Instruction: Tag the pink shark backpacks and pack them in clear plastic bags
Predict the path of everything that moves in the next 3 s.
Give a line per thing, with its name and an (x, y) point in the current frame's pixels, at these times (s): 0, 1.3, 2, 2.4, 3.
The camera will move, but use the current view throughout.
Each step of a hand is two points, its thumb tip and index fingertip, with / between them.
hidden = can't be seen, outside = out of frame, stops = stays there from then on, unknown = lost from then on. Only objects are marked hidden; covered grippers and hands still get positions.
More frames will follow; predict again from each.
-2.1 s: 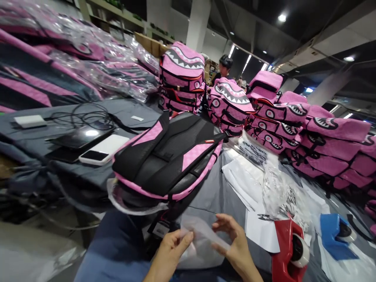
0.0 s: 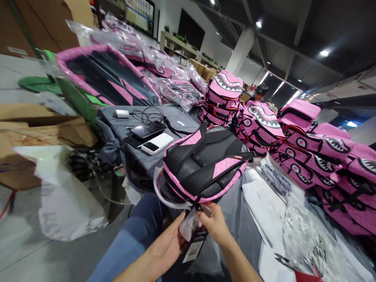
translucent white wrapping sheet: (190, 225) (189, 217) (191, 214) (188, 223) (192, 217)
left hand: (188, 212)/(194, 216) (193, 212)/(191, 211) (194, 210)/(190, 210) (199, 211)/(193, 213) (195, 215)/(194, 211)
right hand: (196, 214)/(192, 206) (197, 215)/(191, 213) (200, 207)/(198, 209) (193, 214)/(191, 219) (199, 206)/(197, 213)

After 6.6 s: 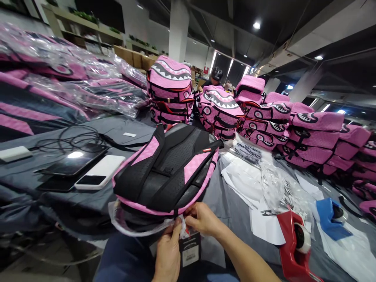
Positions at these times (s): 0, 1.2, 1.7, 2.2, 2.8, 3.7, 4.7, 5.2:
pink and black shark backpack: (167, 172) hidden hidden (183, 178) (181, 181) (195, 177) (197, 160) (196, 172)

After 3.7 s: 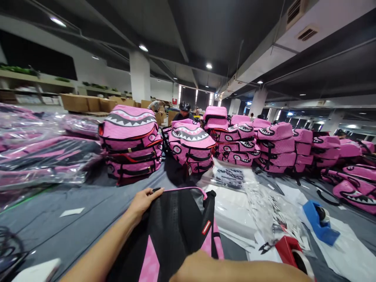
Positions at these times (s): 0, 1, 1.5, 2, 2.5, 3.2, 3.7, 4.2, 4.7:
pink and black shark backpack: (173, 243) (165, 240) (166, 253) (163, 255) (168, 249) (169, 246) (165, 279) (160, 262) (159, 252)

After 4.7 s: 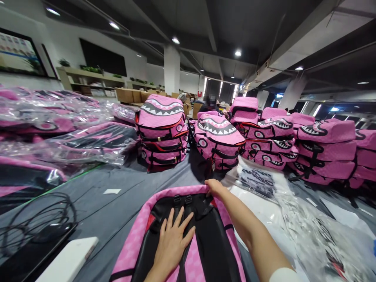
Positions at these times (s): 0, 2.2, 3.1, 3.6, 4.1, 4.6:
pink and black shark backpack: (179, 249) (175, 267) (177, 266) (177, 261) (177, 270) (172, 276)
left hand: (190, 228)/(192, 213) (181, 275)/(191, 247) (188, 242)/(199, 236) (191, 243)/(202, 239) (190, 244)/(208, 237) (191, 244)/(207, 237)
right hand: (204, 192)/(206, 189) outside (205, 261)/(207, 253) (208, 243)/(205, 242) (208, 244)/(205, 239) (208, 243)/(205, 239)

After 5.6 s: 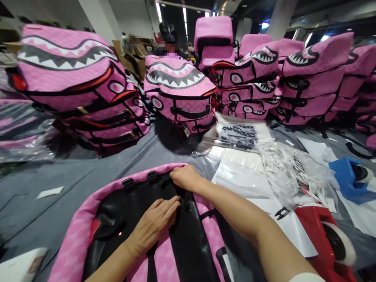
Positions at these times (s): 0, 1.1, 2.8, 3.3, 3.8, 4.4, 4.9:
pink and black shark backpack: (150, 239) (149, 239) hidden hidden hidden (211, 242) (211, 242)
left hand: (171, 211)/(180, 205) (172, 206)/(172, 199) unknown

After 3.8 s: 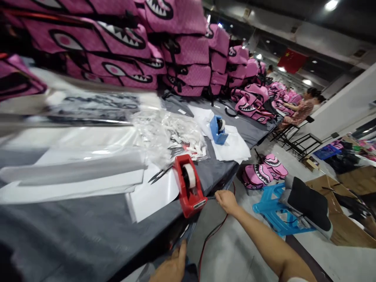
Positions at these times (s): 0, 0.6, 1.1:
left hand: outside/(184, 242) outside/(186, 256) outside/(183, 267)
right hand: (215, 195)/(216, 201) (183, 252)/(182, 248) (177, 253)/(178, 242)

